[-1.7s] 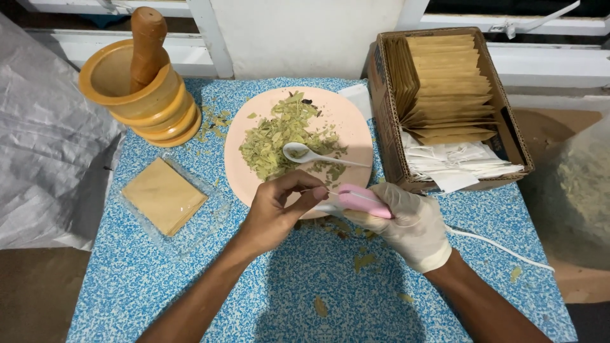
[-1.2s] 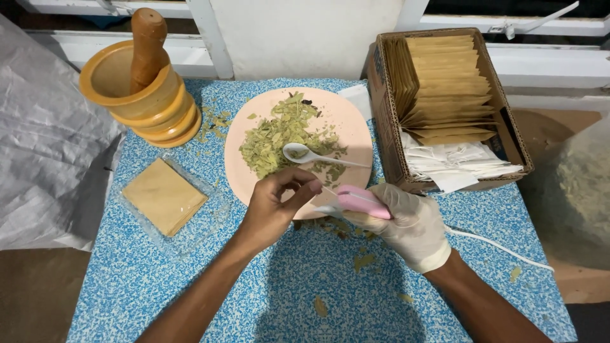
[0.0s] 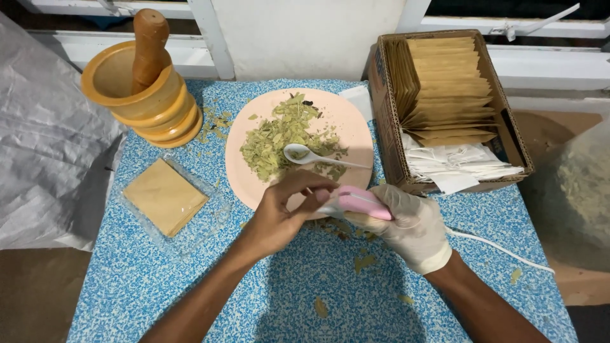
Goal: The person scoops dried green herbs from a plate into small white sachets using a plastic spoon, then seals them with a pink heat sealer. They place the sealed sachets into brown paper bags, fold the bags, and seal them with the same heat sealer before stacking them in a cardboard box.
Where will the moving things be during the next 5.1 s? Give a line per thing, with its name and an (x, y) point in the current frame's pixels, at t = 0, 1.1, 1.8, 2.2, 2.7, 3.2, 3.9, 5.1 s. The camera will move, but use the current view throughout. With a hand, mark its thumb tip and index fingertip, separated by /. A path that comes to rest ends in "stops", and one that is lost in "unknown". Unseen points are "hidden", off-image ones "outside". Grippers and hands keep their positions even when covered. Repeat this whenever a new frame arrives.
white herb sachet: (330, 207) (333, 209) (331, 209) (330, 210) (332, 219) (335, 219) (339, 210) (333, 203)
left hand: (328, 190)/(336, 182) (329, 198)/(335, 196) (324, 190)/(327, 192) (325, 191)/(330, 183) (337, 215)/(341, 207) (335, 211)/(339, 205) (330, 206)/(334, 201) (338, 211)/(335, 178)

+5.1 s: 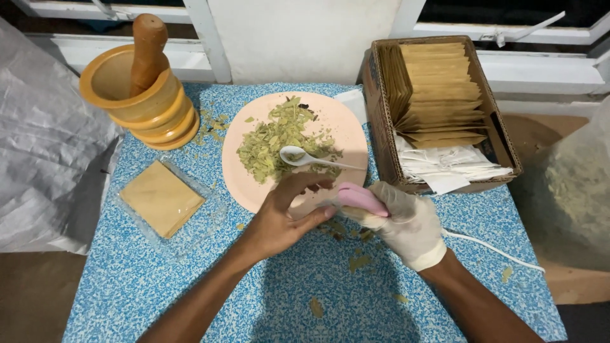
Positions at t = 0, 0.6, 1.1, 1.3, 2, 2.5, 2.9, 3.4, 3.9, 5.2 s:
pink heat sealer: (363, 199) (358, 203) (358, 206) (358, 205) (459, 238) (475, 236) (489, 242) stops
white herb sachet: (329, 204) (332, 217) (333, 210) (333, 206) (335, 193) (335, 191) (332, 188) (327, 183) (329, 184) (296, 174)
left hand: (333, 211)/(331, 179) (333, 214)/(333, 201) (336, 212)/(335, 203) (334, 210)/(334, 204) (322, 199)/(321, 196) (321, 197)/(319, 194) (319, 194)/(318, 192) (317, 183)/(313, 183) (325, 198)/(295, 151) (299, 183)/(302, 180)
right hand: (354, 207)/(373, 210) (346, 212)/(367, 210) (339, 211)/(362, 208) (341, 213)/(362, 209) (460, 239)/(457, 217) (442, 240)/(478, 207) (392, 229)/(400, 194) (315, 188)/(315, 181) (318, 190)/(322, 187) (315, 204)/(320, 197)

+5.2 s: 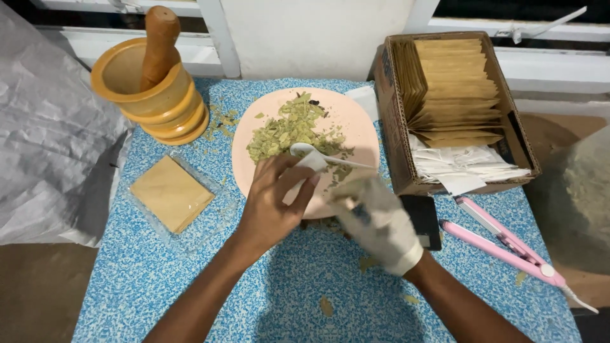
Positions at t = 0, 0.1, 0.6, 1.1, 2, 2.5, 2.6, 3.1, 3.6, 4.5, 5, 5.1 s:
white herb sachet: (307, 171) (304, 168) (274, 151) (277, 152) (270, 148) (293, 159) (302, 166) (319, 186) (321, 187) (317, 189) stops
brown paper bag: (172, 193) (172, 193) (172, 193) (174, 191) (186, 208) (295, 236) (310, 222) (337, 226) (335, 223) (331, 226) stops
left hand: (310, 181)/(313, 178) (304, 174)/(305, 172) (280, 158)/(280, 158) (282, 161)/(282, 161) (279, 154)/(273, 157) (299, 170)/(296, 172) (308, 177)/(307, 176) (331, 200)/(327, 196) (328, 199)/(328, 195) (328, 198)/(322, 202) stops
right hand: (326, 202)/(331, 195) (305, 225)/(304, 216) (254, 236)/(252, 236) (262, 223)/(262, 225) (240, 242)/(250, 250) (329, 213)/(318, 211) (337, 202)/(322, 195) (344, 204)/(339, 197) (344, 200)/(338, 196) (346, 200)/(341, 197) (350, 201)/(343, 197) (351, 199)/(344, 198)

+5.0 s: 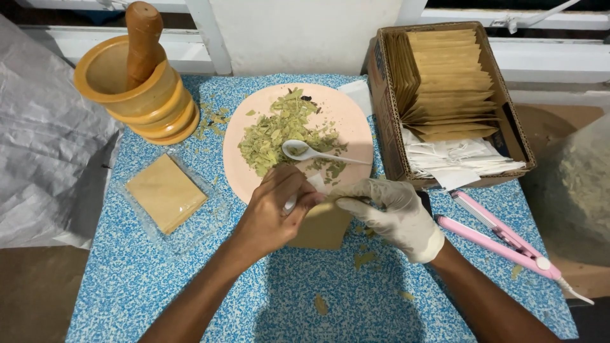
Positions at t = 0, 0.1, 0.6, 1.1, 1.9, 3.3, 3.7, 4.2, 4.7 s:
white herb sachet: (308, 188) (308, 188) (312, 191) (313, 192) (278, 172) (302, 200) (282, 175) (262, 171) (260, 171)
brown paper bag: (320, 225) (319, 225) (320, 227) (322, 226) (366, 176) (326, 158) (347, 147) (322, 168) (321, 166)
left hand: (320, 198)/(312, 201) (321, 198)/(312, 201) (322, 202)/(316, 203) (323, 207)/(318, 207) (301, 173)/(295, 169) (323, 194)/(319, 195) (299, 170)/(294, 170) (282, 155)/(285, 164) (281, 154)/(287, 167)
right hand: (342, 197)/(335, 194) (343, 196)/(336, 195) (341, 200)/(334, 199) (339, 199)/(329, 199) (398, 183)/(387, 165) (339, 187)/(338, 173) (372, 174)/(362, 165) (359, 177)/(355, 161) (350, 175)/(355, 158)

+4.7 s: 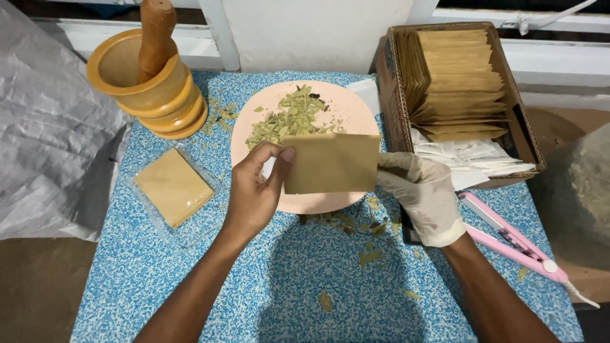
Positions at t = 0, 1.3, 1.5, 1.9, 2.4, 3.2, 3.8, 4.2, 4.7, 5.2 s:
white herb sachet: (269, 168) (273, 167) (274, 167) (277, 165) (276, 165) (285, 167) (287, 170) (288, 152) (288, 157) (285, 158)
brown paper bag: (330, 164) (331, 161) (333, 164) (335, 167) (336, 166) (353, 155) (355, 153) (344, 166) stops
left hand: (290, 151)/(295, 164) (292, 153)/(293, 166) (293, 153)/(295, 166) (295, 153)/(296, 166) (293, 153)/(297, 166) (310, 165)/(302, 168) (309, 166)/(308, 169) (299, 157)/(302, 160) (301, 157)/(299, 167) (298, 157)/(299, 164)
right hand: (358, 174)/(363, 157) (369, 181)/(357, 174) (360, 180)/(365, 164) (364, 172)/(365, 164) (364, 172)/(360, 160) (387, 160)/(379, 152) (386, 150)/(378, 146) (371, 173)/(359, 174) (388, 172)/(376, 175) (379, 176)/(368, 190)

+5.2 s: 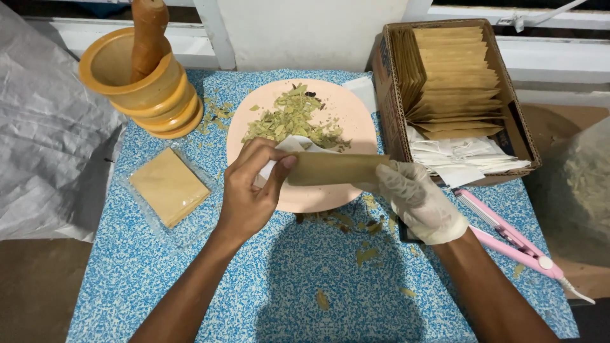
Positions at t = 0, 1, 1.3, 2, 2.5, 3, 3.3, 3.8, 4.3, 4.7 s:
white herb sachet: (278, 157) (274, 151) (275, 148) (328, 170) (333, 172) (322, 160) (332, 166) (349, 165) (365, 150) (353, 162)
brown paper bag: (336, 169) (330, 173) (325, 181) (314, 194) (305, 201) (291, 188) (301, 196) (307, 198) (300, 188) (297, 187)
left hand: (291, 156)/(292, 163) (282, 154)/(287, 162) (275, 150)/(285, 156) (341, 223)/(325, 176) (345, 242)/(338, 177) (339, 216)/(322, 167) (348, 229)/(336, 177) (347, 228)/(332, 178) (345, 209)/(312, 159) (345, 207)/(307, 154)
right hand: (373, 174)/(363, 189) (392, 175)/(369, 182) (388, 184)/(364, 194) (367, 207)/(309, 187) (359, 222)/(323, 201) (366, 194)/(332, 193) (336, 189)/(342, 157) (348, 173)/(350, 155) (364, 168)/(373, 143) (352, 178)/(361, 150)

